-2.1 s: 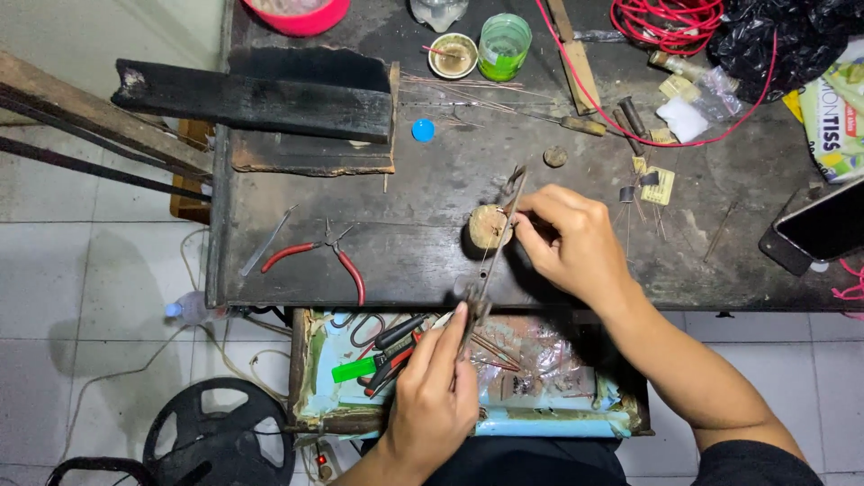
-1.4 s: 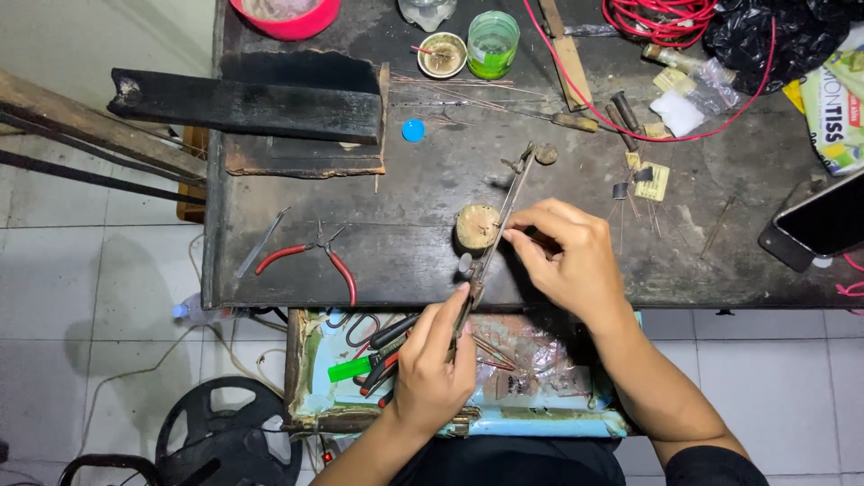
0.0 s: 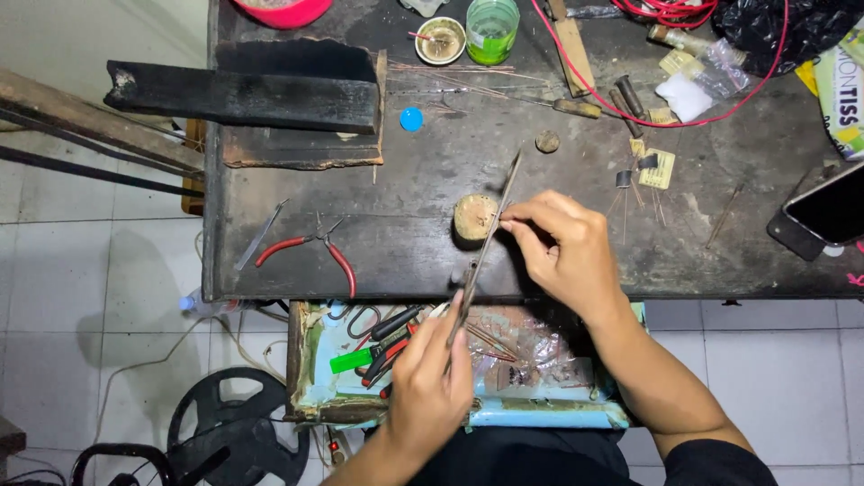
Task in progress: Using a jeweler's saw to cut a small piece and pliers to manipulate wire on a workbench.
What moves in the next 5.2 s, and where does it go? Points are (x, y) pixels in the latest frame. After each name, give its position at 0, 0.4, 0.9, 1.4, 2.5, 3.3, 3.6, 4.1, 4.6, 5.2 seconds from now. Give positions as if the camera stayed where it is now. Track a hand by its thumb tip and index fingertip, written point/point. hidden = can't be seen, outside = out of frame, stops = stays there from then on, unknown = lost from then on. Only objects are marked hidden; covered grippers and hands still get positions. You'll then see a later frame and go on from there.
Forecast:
jeweler's saw: (485, 248) (483, 248) (481, 254) (476, 264) (476, 261) (492, 229) (493, 228) (484, 243) (492, 228) (480, 250)
left hand: (462, 333)/(459, 292) (462, 333)/(458, 294) (456, 337)/(454, 297) (455, 346)/(454, 302) (458, 341)/(461, 304) (463, 322)/(461, 283) (467, 315)/(464, 273) (462, 337)/(459, 298) (462, 324)/(459, 285) (457, 339)/(456, 302)

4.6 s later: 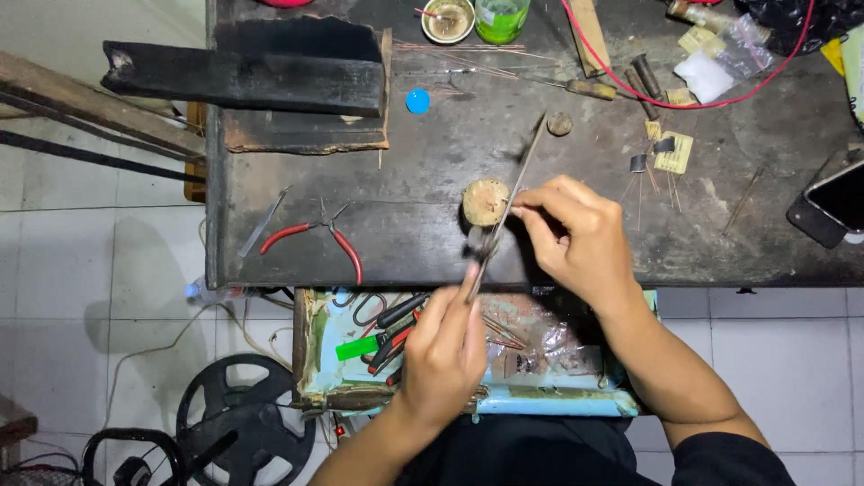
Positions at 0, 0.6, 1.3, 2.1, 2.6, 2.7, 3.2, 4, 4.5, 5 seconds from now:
jeweler's saw: (505, 213) (493, 236) (496, 228) (507, 205) (486, 249) (496, 228) (488, 246) (485, 257) (483, 252) (479, 260)
small copper wire coil: (512, 207) (509, 205) (508, 207) (509, 206) (508, 204) (509, 206) (507, 205) (527, 197) (535, 201) (535, 204)
left hand: (473, 311)/(471, 272) (468, 326)/(467, 290) (470, 322)/(470, 287) (476, 303)/(475, 273) (467, 334)/(470, 312) (471, 321)/(472, 295) (470, 331)/(473, 304) (468, 338)/(470, 311) (466, 338)/(470, 320) (462, 343)/(462, 314)
right hand: (519, 205)/(516, 206) (517, 206)/(515, 205) (516, 207)/(514, 207) (517, 205)/(515, 208) (517, 207)/(515, 208) (518, 207)/(516, 208) (518, 208)/(515, 208) (541, 200)/(537, 198) (556, 209)/(547, 205) (543, 295)/(537, 288)

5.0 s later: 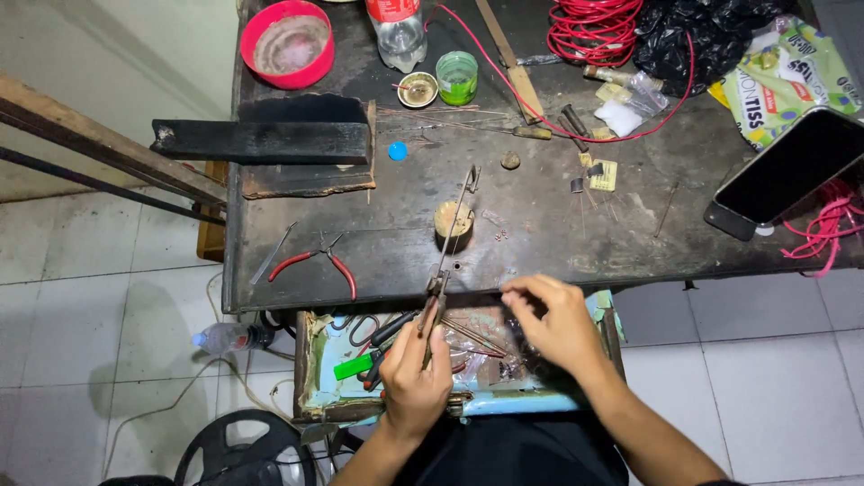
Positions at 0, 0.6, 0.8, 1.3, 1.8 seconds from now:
jeweler's saw: (444, 257) (361, 252) (363, 250) stops
left hand: (438, 331)/(435, 305) (362, 312)/(357, 290) (359, 310)/(359, 291) (359, 311)/(340, 288) (438, 347)/(441, 330)
right hand: (509, 295)/(504, 290) (495, 245)/(492, 232) (468, 225)/(461, 217) (495, 204)/(492, 210) (520, 233)/(514, 225)

